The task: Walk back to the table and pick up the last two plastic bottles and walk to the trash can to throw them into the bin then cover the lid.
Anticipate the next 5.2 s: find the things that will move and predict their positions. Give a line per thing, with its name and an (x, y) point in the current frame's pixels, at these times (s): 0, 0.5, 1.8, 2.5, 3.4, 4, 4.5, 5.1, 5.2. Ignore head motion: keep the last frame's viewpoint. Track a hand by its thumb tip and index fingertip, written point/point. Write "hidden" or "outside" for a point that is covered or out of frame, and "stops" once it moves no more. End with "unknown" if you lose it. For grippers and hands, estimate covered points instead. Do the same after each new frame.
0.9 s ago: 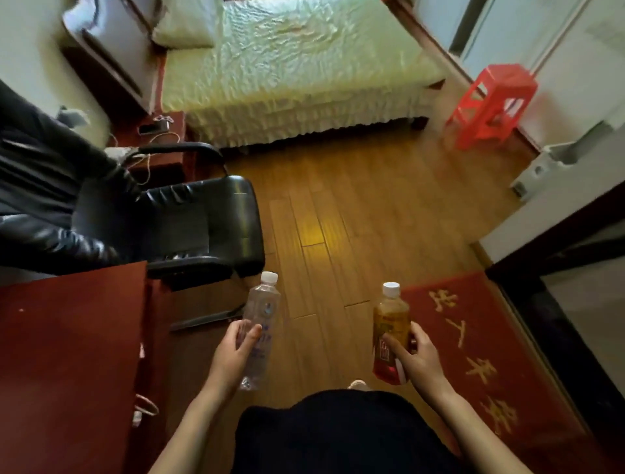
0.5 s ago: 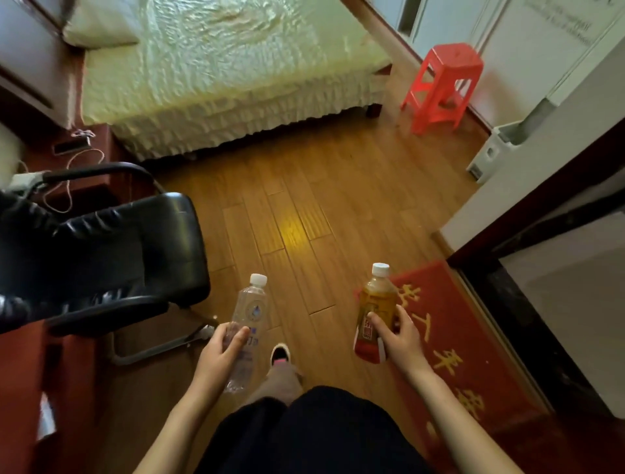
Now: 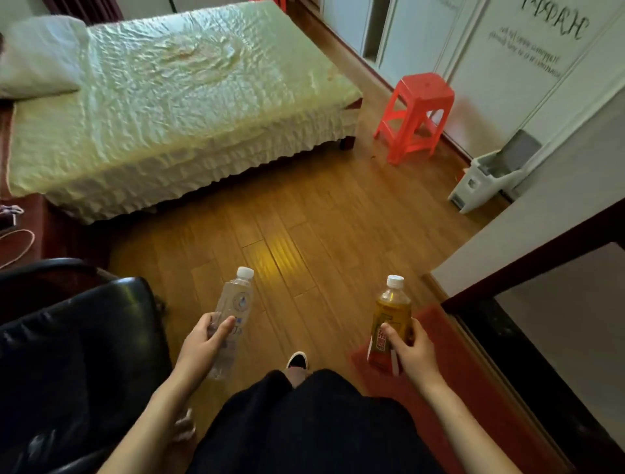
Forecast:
clear plastic water bottle: (230, 322) (336, 189) (457, 44) (515, 41) (519, 127) (498, 169) (491, 178) (502, 164) (502, 164)
yellow and red labeled drink bottle: (390, 324) (433, 218) (506, 81) (566, 59) (543, 135) (510, 166) (510, 169) (511, 161) (510, 158)
left hand: (235, 318)/(231, 317) (337, 188)/(334, 192) (457, 44)/(452, 49) (512, 43)/(507, 44) (517, 130)/(515, 131) (492, 172)/(492, 170) (486, 182)/(482, 181) (498, 156)/(501, 156) (495, 151)/(496, 149)
right hand: (386, 325)/(389, 321) (426, 222)/(432, 220) (504, 81)/(507, 95) (561, 61)/(562, 71) (540, 136)/(541, 141) (508, 168)/(508, 171) (508, 171)/(508, 174) (510, 161)/(508, 166) (509, 158)/(508, 164)

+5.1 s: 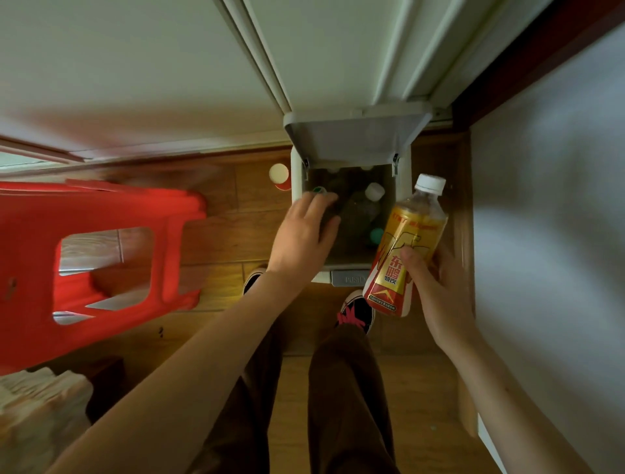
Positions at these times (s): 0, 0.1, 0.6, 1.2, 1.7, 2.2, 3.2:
yellow and red labeled drink bottle: (406, 247) (392, 245) (342, 227) (335, 212) (333, 211) (333, 211) hidden
gray trash can lid: (355, 136) (355, 136) (355, 136) (355, 136) (355, 136) (345, 145) (354, 205)
left hand: (334, 215)/(332, 193) (307, 204)/(296, 180) (299, 207)/(302, 209) (298, 208)/(301, 219) (299, 206)/(303, 214) (297, 214)/(303, 215) (296, 214)/(302, 214)
right hand: (404, 256)/(403, 238) (392, 251)/(393, 234) (341, 214)/(346, 225) (324, 212)/(347, 207) (421, 165)/(413, 161) (380, 122)/(368, 128) (352, 260)/(368, 220)

